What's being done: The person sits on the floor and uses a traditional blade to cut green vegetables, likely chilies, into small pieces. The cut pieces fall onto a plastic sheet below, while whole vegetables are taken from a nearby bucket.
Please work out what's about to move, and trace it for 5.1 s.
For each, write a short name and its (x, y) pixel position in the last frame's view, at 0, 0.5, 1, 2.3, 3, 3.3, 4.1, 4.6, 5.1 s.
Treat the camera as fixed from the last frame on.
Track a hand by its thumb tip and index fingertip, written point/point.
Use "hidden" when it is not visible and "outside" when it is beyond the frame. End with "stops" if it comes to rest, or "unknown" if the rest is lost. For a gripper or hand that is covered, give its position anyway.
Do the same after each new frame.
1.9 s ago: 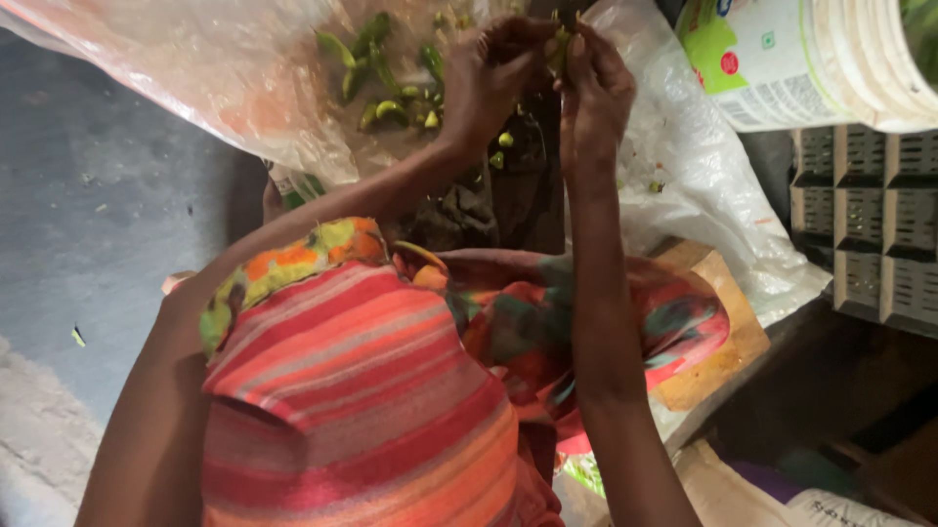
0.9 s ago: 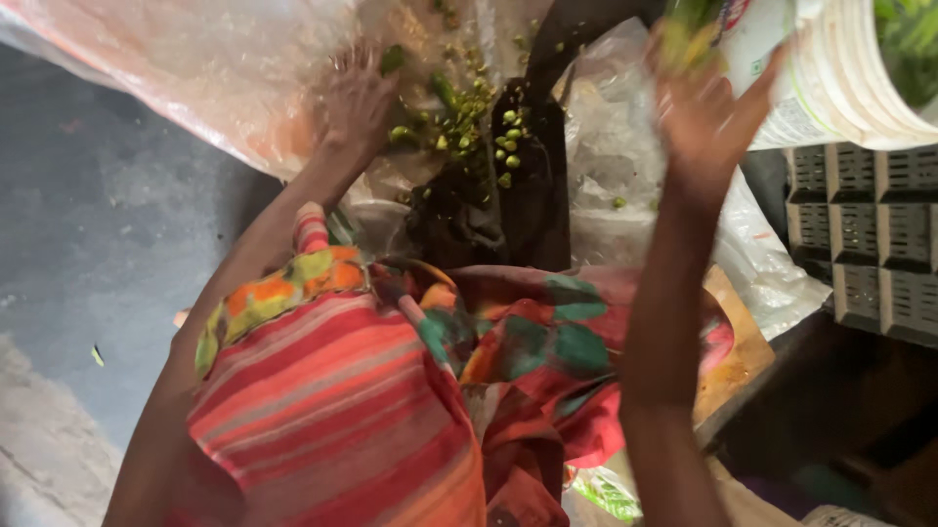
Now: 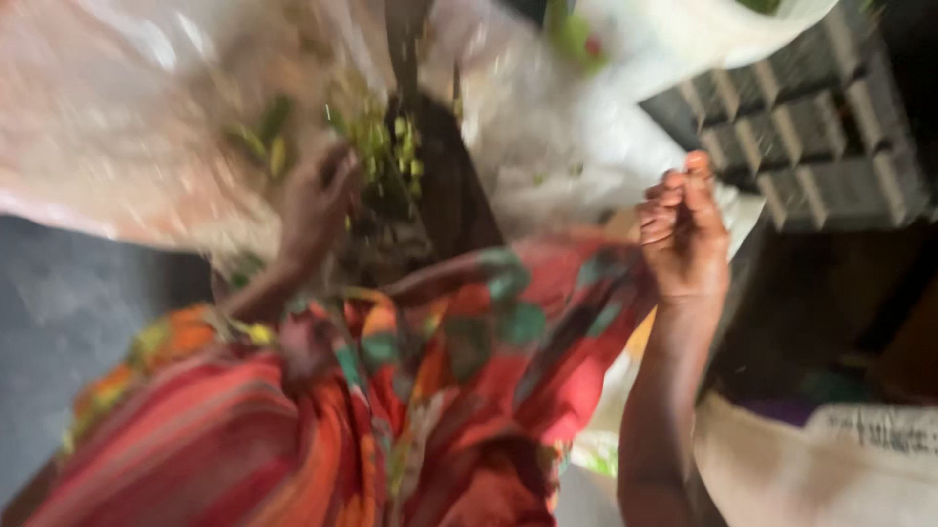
slender green gourd: hidden (397, 180) (419, 185) (423, 126) (414, 122) (416, 139) (396, 126) (397, 140) (393, 132)
left hand: (355, 155)/(356, 138) (382, 193)/(387, 175) (398, 189)/(398, 180) (385, 150)/(386, 139) (384, 130)/(388, 118) (373, 137)/(373, 133) (391, 141)/(385, 116) (388, 135)/(388, 119) (377, 122)/(382, 118)
right hand: (688, 183)/(687, 159) (665, 39)/(738, 1) (423, 197)/(432, 164) (434, 144)/(437, 113) (423, 124)/(429, 107) (418, 128)/(421, 120) (417, 138)/(414, 108) (419, 133)/(414, 112) (416, 119)/(404, 107)

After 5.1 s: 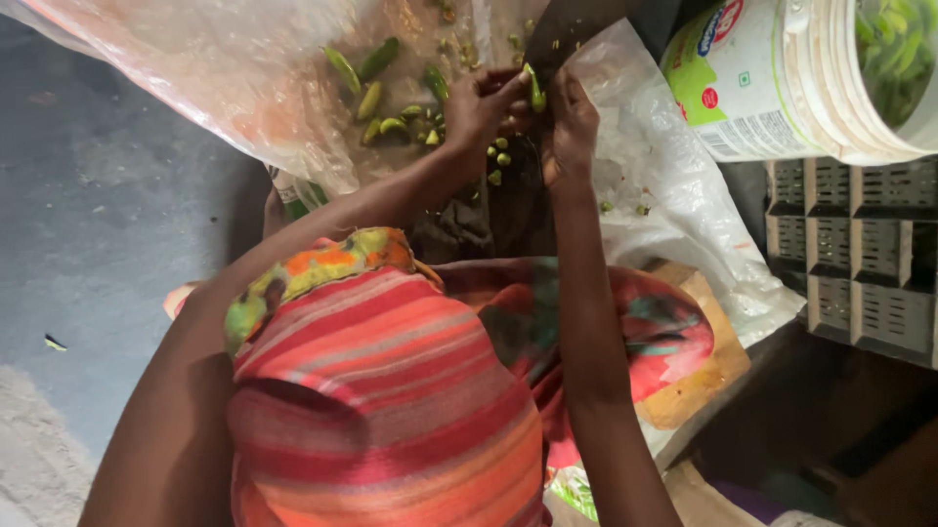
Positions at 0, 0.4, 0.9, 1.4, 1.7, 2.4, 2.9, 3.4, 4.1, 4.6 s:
slender green gourd: (535, 89) (528, 81) (530, 112) (549, 90) (537, 94) (528, 100) (529, 87) (548, 136) (553, 105) (555, 108)
left hand: (519, 74)/(518, 71) (522, 82)/(518, 72) (513, 80)/(523, 89) (541, 82)/(543, 71) (526, 71)/(527, 64) (519, 79)/(513, 69) (514, 90)/(511, 76) (510, 86)/(522, 91) (517, 82)/(524, 70) (530, 91)/(531, 79)
right hand: (557, 84)/(547, 67) (550, 88)/(535, 78) (546, 114)/(549, 93) (558, 92)/(559, 70) (555, 85)/(554, 67) (556, 88)/(536, 84) (533, 93)/(528, 87) (569, 120)/(553, 112) (544, 116)/(556, 92) (535, 107)/(548, 83)

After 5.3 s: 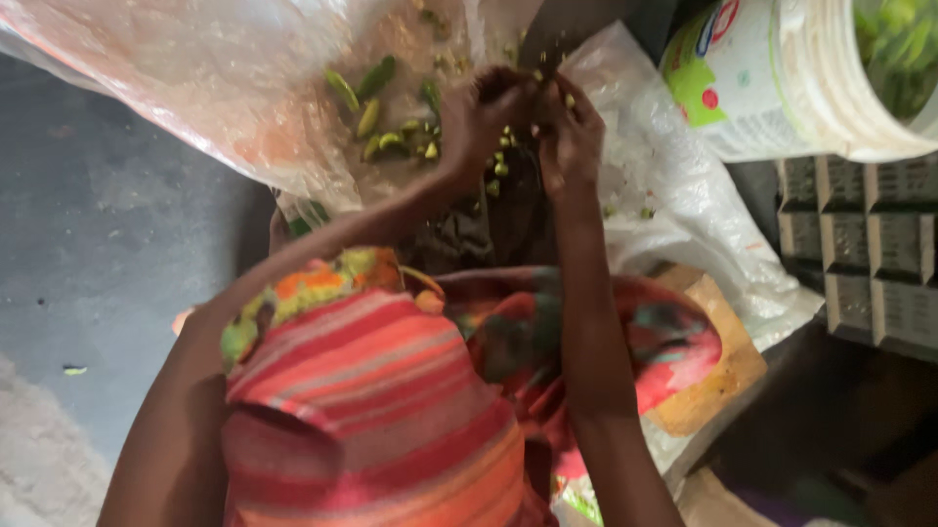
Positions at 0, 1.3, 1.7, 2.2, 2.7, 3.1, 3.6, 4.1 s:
slender green gourd: (551, 100) (566, 188) hidden hidden hidden hidden hidden hidden
thick dark green gourd: (377, 78) (377, 78) (443, 92) (532, 111) (571, 110) (573, 93) (581, 117) (582, 154)
left hand: (522, 85)/(525, 76) (483, 91)/(478, 80) (394, 54)/(396, 45) (532, 117)/(527, 93) (523, 90)/(528, 77) (525, 94)/(530, 81) (511, 111)/(518, 104) (541, 152)/(551, 144)
right hand: (552, 92)/(550, 72) (589, 170)/(575, 165) (875, 0)/outside (548, 143)/(557, 123) (558, 123)/(574, 85) (561, 102)/(573, 84) (595, 123)/(600, 93) (600, 152)/(592, 120)

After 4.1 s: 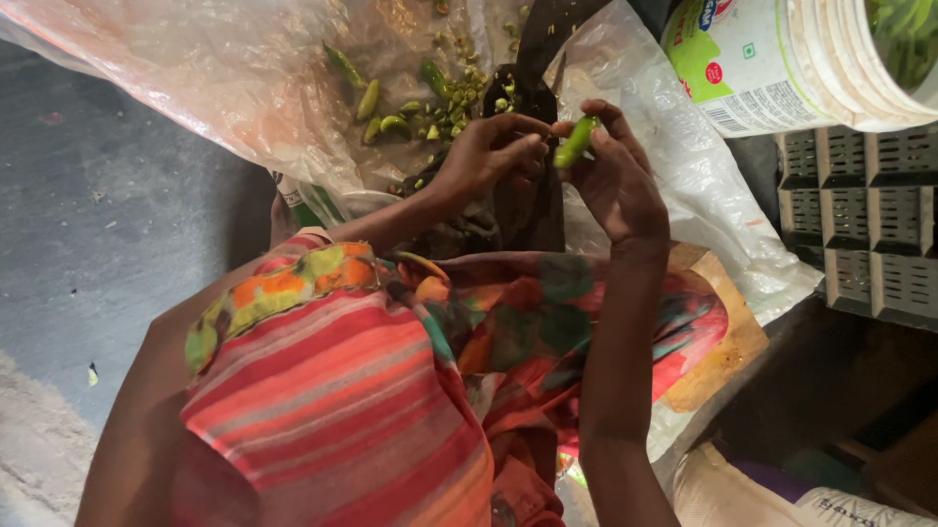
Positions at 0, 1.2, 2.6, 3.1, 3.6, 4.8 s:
thick dark green gourd: (575, 142) (570, 90) (535, 97) (545, 88) (523, 95) (519, 96)
left hand: (535, 140)/(546, 132) (503, 99)/(514, 83) (523, 99)/(522, 79) (530, 87)/(532, 69) (496, 78)/(497, 77) (519, 97)/(517, 79)
right hand: (596, 140)/(587, 106) (577, 89)/(589, 71) (535, 111)/(541, 78) (554, 84)/(550, 66) (569, 76)/(537, 78) (535, 104)/(540, 77)

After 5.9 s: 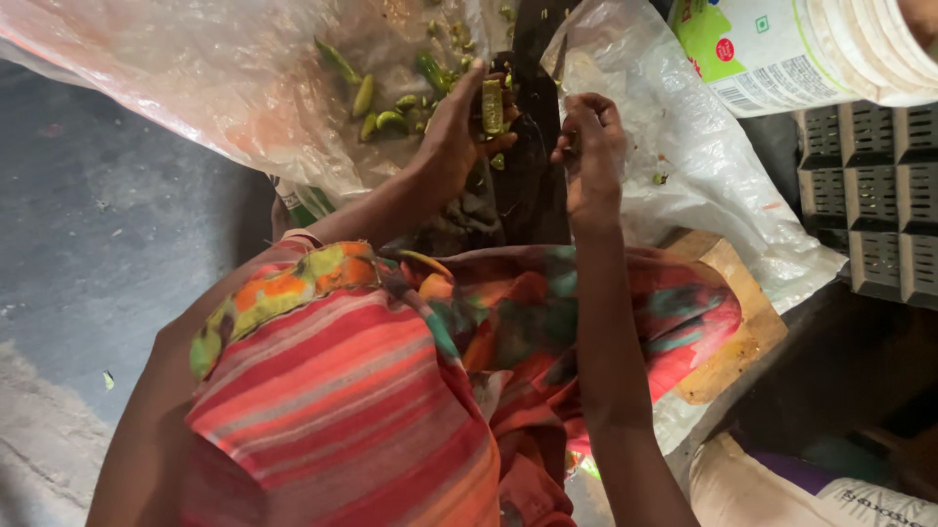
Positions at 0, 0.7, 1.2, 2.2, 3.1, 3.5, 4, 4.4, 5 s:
thick dark green gourd: (492, 105) (544, 72) (543, 47) (526, 72) (537, 67) (517, 72) (555, 125) (560, 213) hidden
short curved green gourd: (391, 120) (391, 120) (391, 120) (391, 120) (391, 120) (391, 120) (391, 120) (391, 120) (481, 129)
left hand: (478, 65)/(504, 80) (530, 73)/(537, 53) (521, 45)/(524, 36) (476, 55)/(495, 63) (530, 79)/(535, 61) (517, 83)/(519, 69) (509, 95)/(512, 86) (530, 162)/(535, 153) (447, 133)/(416, 91)
right hand: (569, 99)/(572, 95) (550, 81)/(556, 52) (559, 46)/(553, 25) (564, 74)/(552, 52) (562, 67)/(560, 41) (541, 69)/(535, 47) (586, 104)/(563, 96) (598, 189)/(576, 180) (744, 99)/(732, 82)

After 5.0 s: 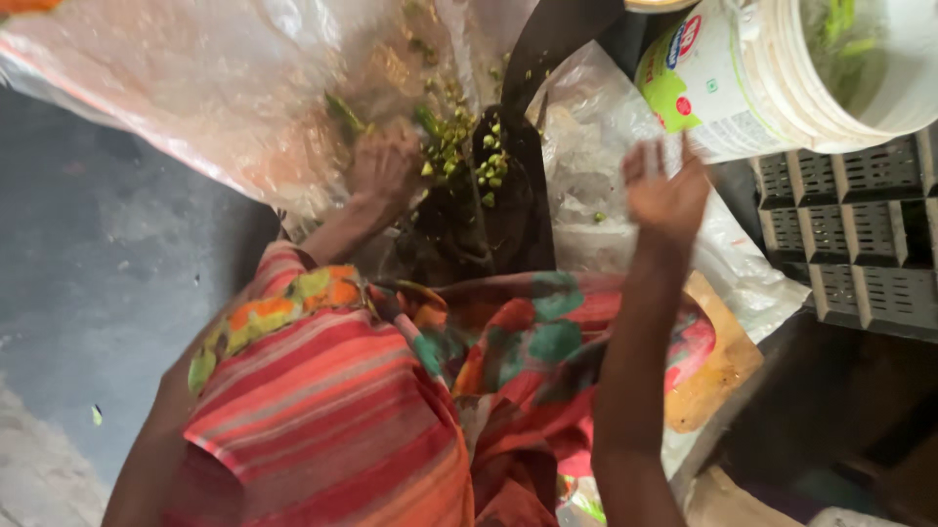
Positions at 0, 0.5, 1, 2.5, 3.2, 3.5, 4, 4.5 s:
short curved green gourd: (451, 175) (515, 181) (524, 144) (514, 151) (497, 138) (494, 122) (499, 141) (495, 140)
left hand: (432, 184)/(403, 149) (499, 178)/(502, 180) (468, 138)/(475, 131) (501, 164)/(493, 148) (488, 135)/(490, 119) (482, 128)/(484, 117) (495, 148)/(491, 135) (490, 136)/(492, 121)
right hand: (694, 145)/(682, 132) (515, 195)/(515, 166) (541, 147)/(544, 134) (524, 158)/(530, 139) (502, 145)/(504, 114) (504, 137)/(506, 113) (507, 153)/(517, 118) (506, 146)/(512, 116)

